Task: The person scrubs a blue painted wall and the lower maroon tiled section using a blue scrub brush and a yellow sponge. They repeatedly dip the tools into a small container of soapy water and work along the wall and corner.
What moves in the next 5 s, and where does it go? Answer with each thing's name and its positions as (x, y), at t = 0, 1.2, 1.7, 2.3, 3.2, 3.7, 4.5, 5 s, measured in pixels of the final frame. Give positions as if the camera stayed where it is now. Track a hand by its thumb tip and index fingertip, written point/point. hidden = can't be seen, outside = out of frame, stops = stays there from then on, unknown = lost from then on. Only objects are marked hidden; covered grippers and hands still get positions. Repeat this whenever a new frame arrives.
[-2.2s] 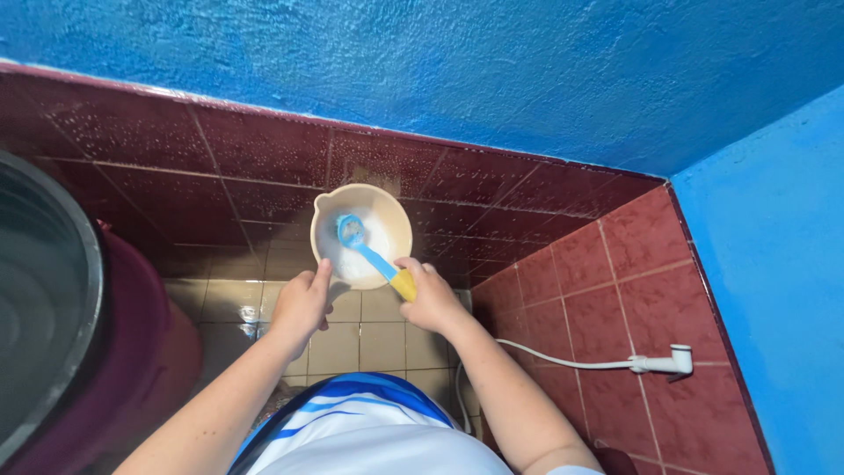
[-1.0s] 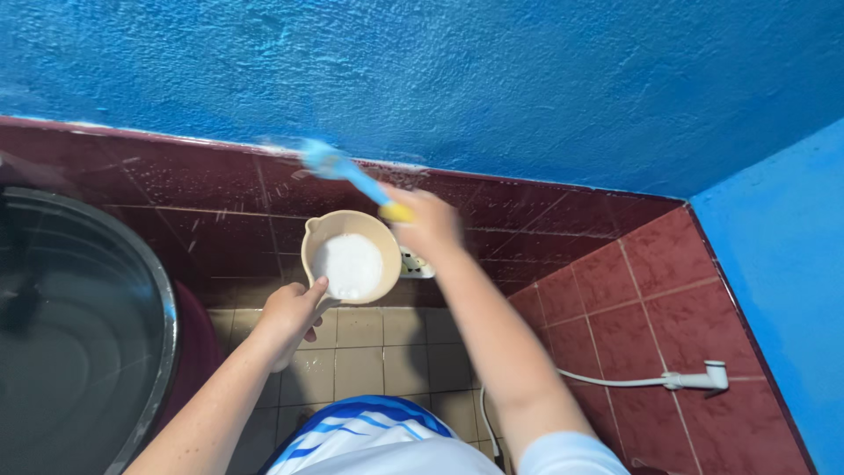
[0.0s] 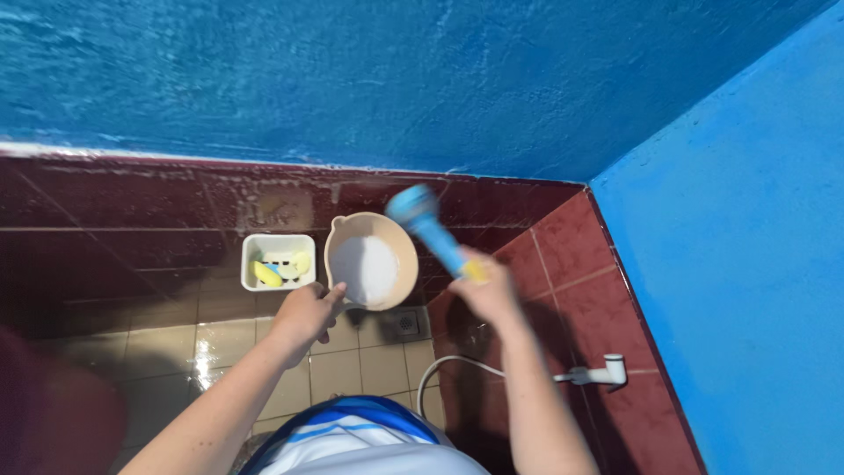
beige plastic water dipper: (371, 263) (366, 290) (351, 294) (350, 301) (358, 298) (368, 293) (384, 294) (404, 298)
blue scrub brush: (437, 237) (386, 238) (407, 242) (357, 241) (441, 212) (444, 235) (495, 226) (444, 283)
yellow sponge: (475, 272) (413, 270) (433, 268) (387, 257) (478, 236) (466, 249) (529, 264) (450, 314)
left hand: (345, 285)/(335, 313) (349, 324)/(337, 334) (338, 329)/(330, 340) (337, 336)/(327, 346) (346, 330)/(338, 344) (357, 325)/(345, 338) (371, 327)/(354, 339) (387, 324)/(371, 339)
right hand: (453, 285)/(461, 250) (418, 269)/(398, 238) (441, 274)/(424, 248) (392, 262)/(375, 244) (475, 237)/(465, 220) (470, 249)/(459, 237) (506, 259)/(510, 238) (444, 292)/(440, 294)

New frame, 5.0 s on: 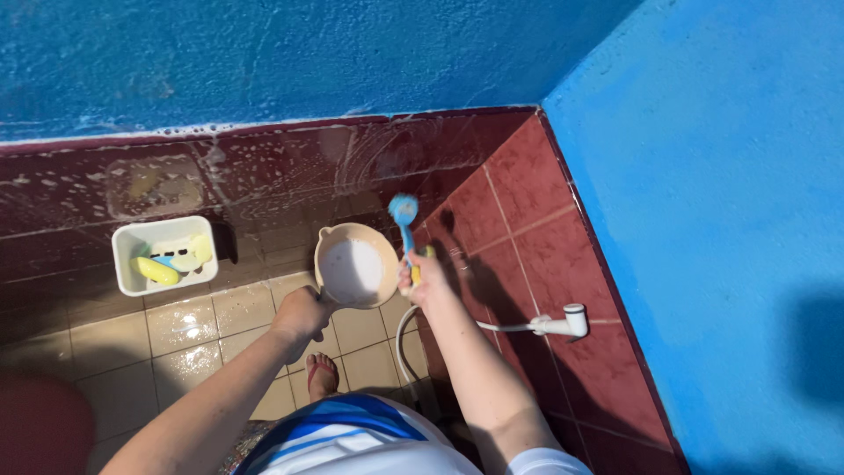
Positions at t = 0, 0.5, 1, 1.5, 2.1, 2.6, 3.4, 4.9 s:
beige plastic water dipper: (356, 267) (359, 262) (345, 259) (341, 274) (348, 271) (357, 270) (316, 279) (196, 337)
blue scrub brush: (407, 239) (368, 270) (464, 176) (429, 231) (460, 188) (486, 197) (437, 199) (281, 220)
yellow sponge: (418, 272) (388, 290) (467, 232) (432, 271) (448, 241) (475, 236) (467, 226) (311, 228)
left hand: (339, 298)/(326, 316) (337, 305)/(327, 309) (328, 307)/(320, 314) (322, 321)/(315, 327) (328, 317)/(322, 323) (339, 315)/(331, 325) (309, 325)/(304, 335) (201, 383)/(199, 401)
right hand: (408, 249)/(406, 252) (393, 304)/(384, 282) (459, 216)/(468, 195) (432, 242)/(427, 250) (460, 218)/(450, 213) (487, 210)/(477, 212) (465, 230)/(457, 213) (316, 231)/(307, 221)

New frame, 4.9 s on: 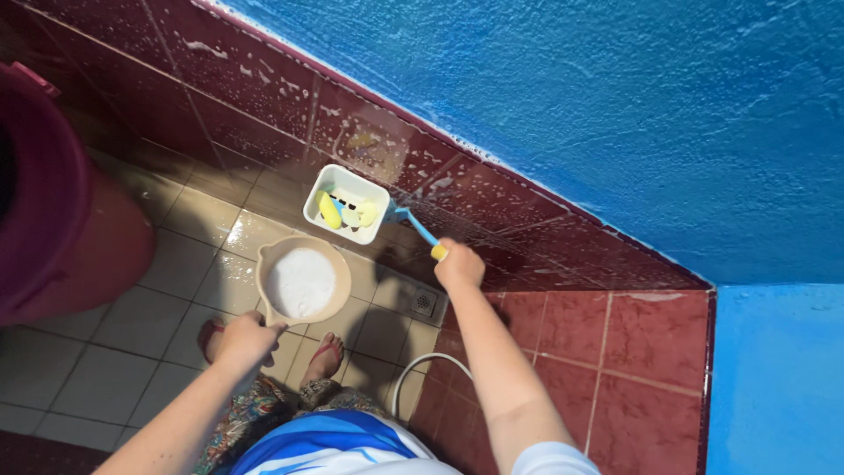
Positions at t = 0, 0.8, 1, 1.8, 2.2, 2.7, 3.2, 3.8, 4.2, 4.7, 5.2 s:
beige plastic water dipper: (303, 280) (227, 221) (185, 199) (138, 193) (121, 191) (109, 180) (93, 175) (102, 193) (93, 198) (95, 199) (144, 212)
blue scrub brush: (421, 230) (257, 239) (335, 155) (239, 138) (206, 119) (132, 54) outside (248, 140) (129, 95) (265, 122) (314, 149)
yellow sponge: (439, 252) (296, 252) (361, 205) (264, 168) (236, 157) (180, 112) (117, 55) (280, 182) (157, 125) (291, 178) (339, 207)
left hand: (284, 321)/(271, 333) (193, 275)/(180, 278) (156, 255)/(147, 262) (108, 250)/(95, 255) (96, 250)/(83, 259) (82, 245)/(85, 254) (69, 240)/(79, 246) (70, 251)/(84, 258) (58, 255)/(65, 264) (50, 258)/(58, 268) (97, 270)/(105, 277)
right hand: (442, 257)/(439, 244) (282, 268)/(281, 260) (340, 212)/(352, 187) (260, 170)/(252, 143) (235, 158)/(216, 123) (177, 121)/(157, 72) (98, 60)/(88, 5) (265, 186)/(261, 152) (154, 135)/(146, 104) (290, 189)/(278, 144) (335, 208)/(327, 168)

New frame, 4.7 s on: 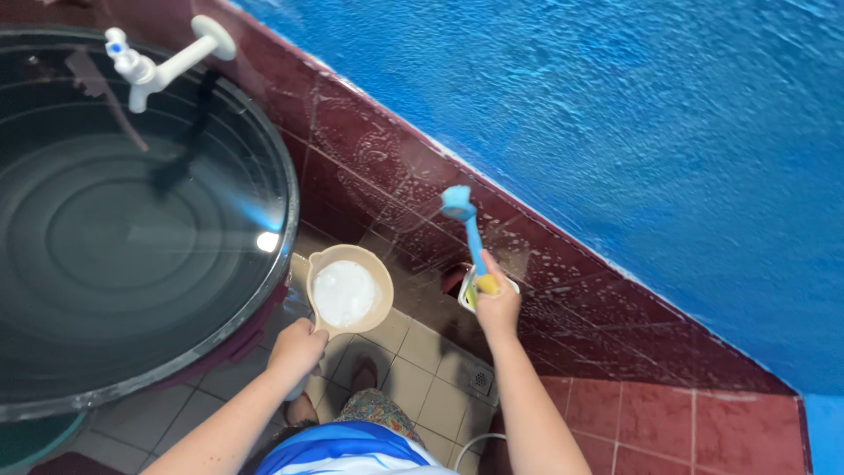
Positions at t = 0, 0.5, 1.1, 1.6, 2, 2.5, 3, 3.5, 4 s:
beige plastic water dipper: (350, 289) (385, 303) (430, 332) (445, 342) (436, 341) (430, 350) (428, 341) (447, 341) (450, 333)
blue scrub brush: (472, 239) (519, 267) (542, 302) (591, 345) (533, 273) (538, 239) (519, 256) (450, 360) (506, 323)
yellow sponge: (487, 284) (535, 314) (567, 339) (614, 382) (557, 313) (555, 284) (533, 301) (485, 363) (533, 341)
left hand: (320, 332)/(318, 340) (354, 346)/(351, 351) (402, 378)/(398, 386) (422, 390)/(419, 398) (422, 392)/(418, 398) (419, 403)/(417, 408) (413, 402)/(411, 406) (421, 403)/(413, 396) (426, 398)/(424, 400)
right hand: (483, 291)/(481, 257) (529, 314)/(529, 283) (568, 344)/(561, 313) (609, 381)/(608, 359) (546, 311)/(551, 290) (546, 289)/(550, 261) (530, 306)/(533, 275) (475, 386)/(461, 363) (512, 365)/(509, 328)

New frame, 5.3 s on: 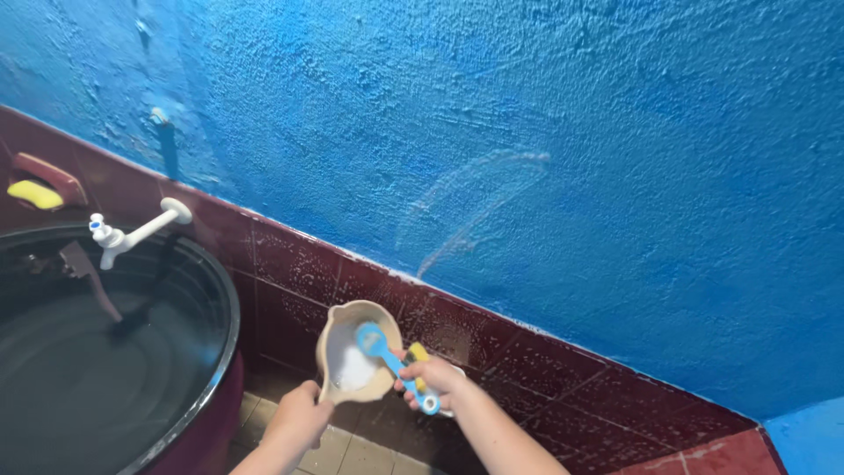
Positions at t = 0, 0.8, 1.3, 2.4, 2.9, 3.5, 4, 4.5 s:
beige plastic water dipper: (359, 351) (359, 279) (335, 256) (359, 322) (379, 348) (396, 341) (361, 345) (350, 350)
blue scrub brush: (396, 365) (403, 209) (355, 118) (512, 325) (389, 300) (502, 324) (396, 360) (381, 318)
yellow sponge: (418, 355) (430, 212) (386, 127) (540, 330) (409, 299) (532, 327) (423, 346) (412, 323)
left hand: (325, 402)/(325, 404) (322, 318)/(326, 323) (300, 290)/(305, 296) (332, 359)/(335, 372) (361, 387)/(361, 401) (386, 393)/(383, 395) (363, 404)/(352, 399) (331, 407)/(331, 406)
right hand: (400, 372)/(393, 352) (409, 218)/(410, 185) (362, 131)/(368, 97) (518, 339)/(515, 313) (393, 311)/(393, 291) (508, 335)/(501, 312) (418, 366)/(398, 348) (391, 339)/(384, 309)

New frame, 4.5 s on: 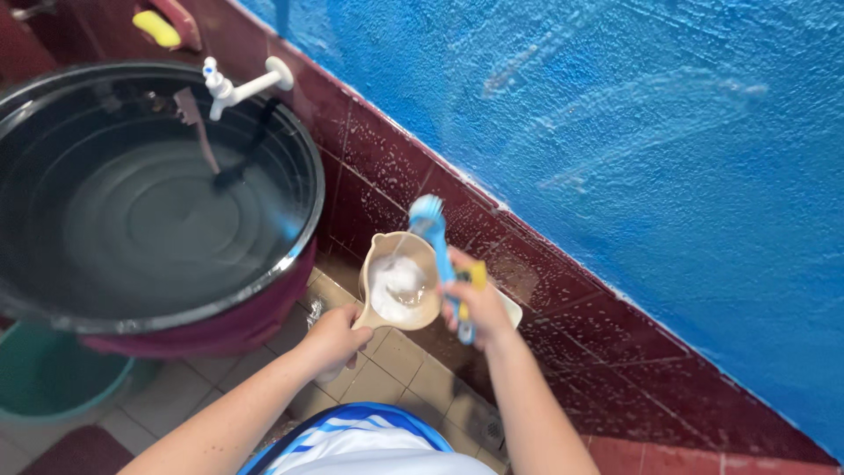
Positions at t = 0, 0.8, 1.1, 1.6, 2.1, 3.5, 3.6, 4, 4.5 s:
beige plastic water dipper: (401, 281) (339, 280) (337, 268) (350, 258) (375, 252) (374, 294) (377, 299) (391, 320) (386, 318)
blue scrub brush: (442, 260) (336, 177) (340, 155) (359, 187) (418, 269) (423, 308) (424, 316) (440, 329) (435, 321)
yellow sponge: (473, 277) (351, 183) (361, 172) (378, 193) (423, 287) (427, 318) (429, 324) (446, 339) (442, 334)
large black basin: (152, 201) (152, 201) (152, 201) (152, 201) (152, 201) (148, 192) (157, 196) (208, 201) (208, 201)
left hand: (368, 332)/(368, 328) (311, 319)/(310, 319) (310, 312)/(308, 310) (332, 303)/(330, 302) (356, 299)/(357, 303) (162, 319)/(161, 320) (166, 318)/(165, 319) (243, 315)/(250, 320) (389, 356)/(386, 366)
right hand: (447, 288)/(448, 251) (333, 196)/(340, 174) (337, 181)/(344, 155) (362, 204)/(361, 189) (397, 279)/(404, 283) (397, 320)/(400, 317) (400, 326)/(403, 322) (418, 343)/(419, 340) (415, 334)/(417, 334)

